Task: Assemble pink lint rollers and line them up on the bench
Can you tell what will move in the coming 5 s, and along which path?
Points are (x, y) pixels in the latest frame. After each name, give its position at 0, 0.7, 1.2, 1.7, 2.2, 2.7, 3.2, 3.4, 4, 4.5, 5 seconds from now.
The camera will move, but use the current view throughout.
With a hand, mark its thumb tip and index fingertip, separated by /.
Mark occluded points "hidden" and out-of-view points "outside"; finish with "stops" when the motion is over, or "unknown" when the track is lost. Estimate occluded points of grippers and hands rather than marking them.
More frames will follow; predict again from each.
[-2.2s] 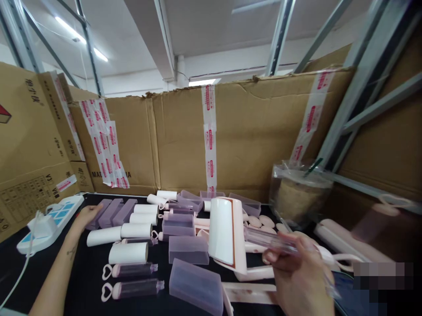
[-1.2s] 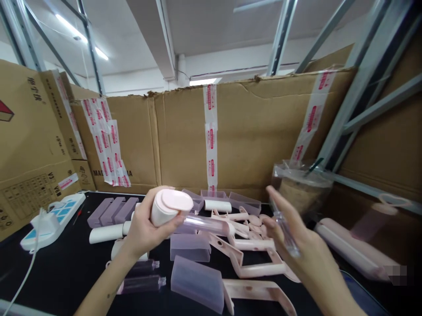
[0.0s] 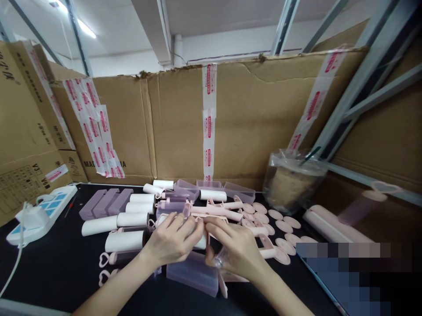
pink roller frame with purple handle: (189, 216) (186, 218) (195, 215) (201, 219) (202, 225) (230, 212) (208, 208) (206, 213) (201, 209) stops
white lint roll: (185, 233) (182, 236) (183, 235) (183, 239) (180, 242) (142, 252) (160, 203) (172, 213) (184, 229) (189, 232) (189, 232)
clear-handled screwdriver: (220, 258) (220, 264) (224, 261) (227, 270) (226, 281) (272, 254) (220, 228) (213, 227) (223, 239) (225, 240) (226, 245)
pink round end cap: hidden hidden hidden hidden hidden (138, 263) (166, 191) (186, 207) (203, 229) (208, 235) (209, 235)
left hand: (192, 235)/(201, 221) (192, 232)/(197, 224) (190, 231)/(198, 232) (188, 233)/(195, 236) (196, 255)/(196, 246) (172, 252)/(159, 229) (171, 206)/(163, 189) (182, 219)/(179, 199) (188, 233)/(199, 220) (191, 239)/(205, 228) (192, 239)/(205, 225)
right hand: (215, 243)/(203, 229) (211, 240)/(201, 237) (210, 238)/(200, 234) (216, 240)/(202, 234) (214, 248)/(204, 247) (247, 229)/(245, 229) (225, 221)/(207, 208) (224, 224)/(204, 209) (210, 235)/(202, 219) (215, 242)/(207, 229) (220, 244)/(207, 225)

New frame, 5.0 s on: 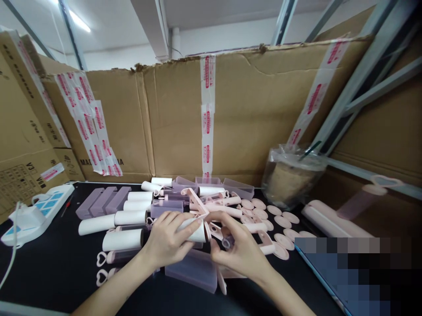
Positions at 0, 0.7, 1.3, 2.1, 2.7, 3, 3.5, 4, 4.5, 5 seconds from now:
pink roller frame with purple handle: (199, 206) (199, 206) (199, 206) (199, 206) (199, 206) (199, 206) (202, 209) (208, 190) (214, 251) (189, 225)
white lint roll: (187, 230) (176, 206) (189, 216) (133, 186) (94, 189) (112, 195) (138, 194) stops
clear-handled screwdriver: (225, 241) (246, 210) (240, 229) (253, 200) (253, 202) (253, 202) (233, 195) (215, 188) (253, 230) (293, 256)
left hand: (190, 236)/(203, 222) (165, 195)/(168, 189) (179, 215)/(177, 204) (125, 185)/(116, 172) (99, 183)/(93, 175) (118, 197)/(122, 183) (145, 204)/(150, 187) (162, 198)/(160, 176) (199, 239)/(200, 230) (191, 236)/(190, 213)
right hand: (219, 240)/(205, 222) (242, 207)/(242, 206) (218, 223)/(211, 208) (248, 198)/(253, 195) (246, 199)/(244, 197) (244, 196)/(243, 196) (207, 200)/(208, 200) (210, 187)/(212, 187) (219, 213)/(210, 222) (253, 241)/(250, 227)

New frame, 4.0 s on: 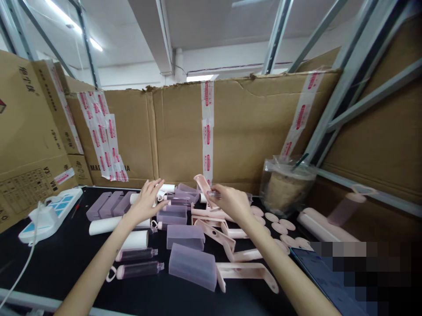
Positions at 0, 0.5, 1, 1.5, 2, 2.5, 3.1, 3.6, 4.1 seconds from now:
pink roller frame with purple handle: (208, 193) (209, 227) (192, 222) (197, 214) (201, 226) (200, 228) (202, 234) (201, 239) (198, 238)
clear-handled screwdriver: (214, 194) (244, 225) (273, 243) (254, 244) (251, 234) (251, 244) (255, 244) (255, 245) (250, 243)
left hand: (168, 202)/(166, 181) (200, 234)/(201, 229) (193, 235)/(192, 214) (181, 221)/(184, 198) (197, 236)/(201, 224) (202, 244)/(198, 240) (205, 253)/(204, 247) (203, 258)/(201, 250) (202, 259)/(198, 252)
right hand: (210, 193)/(212, 193) (217, 211)/(210, 220) (243, 233)/(241, 223) (222, 234)/(223, 231) (226, 221)/(223, 233) (220, 235)/(219, 233) (224, 238)/(228, 244) (221, 241)/(226, 246) (220, 239)/(223, 244)

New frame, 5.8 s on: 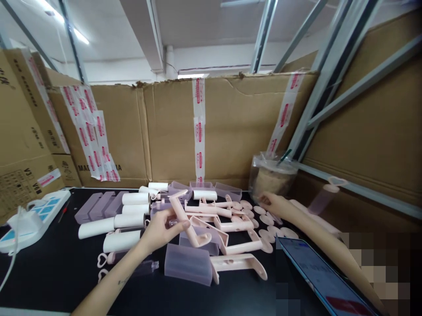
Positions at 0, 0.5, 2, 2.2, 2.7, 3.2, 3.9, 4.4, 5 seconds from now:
pink roller frame with purple handle: (179, 219) (182, 222) (199, 220) (199, 221) (197, 221) (195, 224) (190, 221) (159, 197) (160, 228)
left hand: (188, 221)/(185, 221) (191, 226)/(185, 224) (187, 228)/(191, 216) (188, 227)/(192, 215) (187, 227)/(191, 217) (190, 224)/(199, 229) (192, 227)/(195, 226) (153, 207)/(152, 198) (146, 233)/(150, 224)

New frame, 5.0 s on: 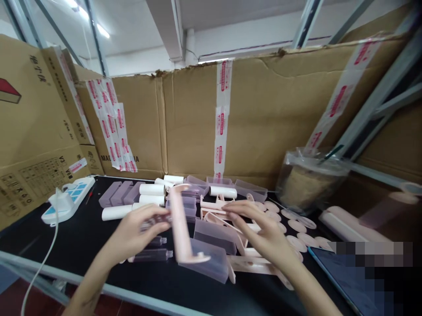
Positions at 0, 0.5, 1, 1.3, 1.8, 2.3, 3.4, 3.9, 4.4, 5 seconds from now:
pink roller frame with purple handle: (175, 221) (186, 191) (183, 277) (211, 285) (207, 296) (215, 293) (205, 260) stops
white lint roll: (140, 228) (140, 228) (140, 228) (140, 228) (140, 228) (140, 228) (140, 228) (141, 228) (184, 205) (194, 221)
translucent purple cover: (208, 262) (208, 262) (204, 250) (196, 242) (195, 239) (193, 231) (190, 176) stops
translucent purple cover: (215, 237) (215, 237) (202, 227) (202, 225) (202, 222) (203, 216) (180, 181) stops
purple handle with heart loop: (149, 255) (149, 255) (149, 255) (149, 255) (149, 255) (149, 255) (140, 256) (146, 251) stops
purple handle with heart loop: (152, 241) (152, 241) (152, 241) (152, 241) (152, 241) (152, 241) (138, 245) stops
left hand: (162, 224)/(166, 217) (179, 193)/(181, 191) (171, 282)/(178, 273) (206, 295)/(208, 281) (201, 309)/(203, 293) (210, 306)/(212, 287) (200, 274)/(200, 248) (143, 231)/(147, 219) (186, 208)/(181, 194) (199, 228)/(195, 213)
right hand: (233, 215)/(224, 211) (240, 212)/(233, 203) (206, 265)/(191, 228) (206, 253)/(188, 221) (206, 248)/(189, 224) (198, 242)/(184, 214) (209, 228)/(205, 223) (291, 226)/(283, 224) unknown

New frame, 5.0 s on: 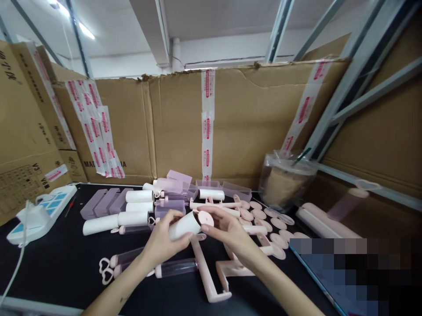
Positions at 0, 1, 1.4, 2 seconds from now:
white lint roll: (184, 226) (187, 228) (178, 218) (176, 218)
pink round end cap: (206, 219) (197, 220) (165, 202) (160, 205)
left hand: (189, 233)/(185, 218) (193, 237)/(189, 209) (170, 208)/(164, 198) (166, 202)/(168, 195)
right hand: (202, 224)/(198, 207) (200, 234)/(193, 211) (230, 208)/(228, 204) unknown

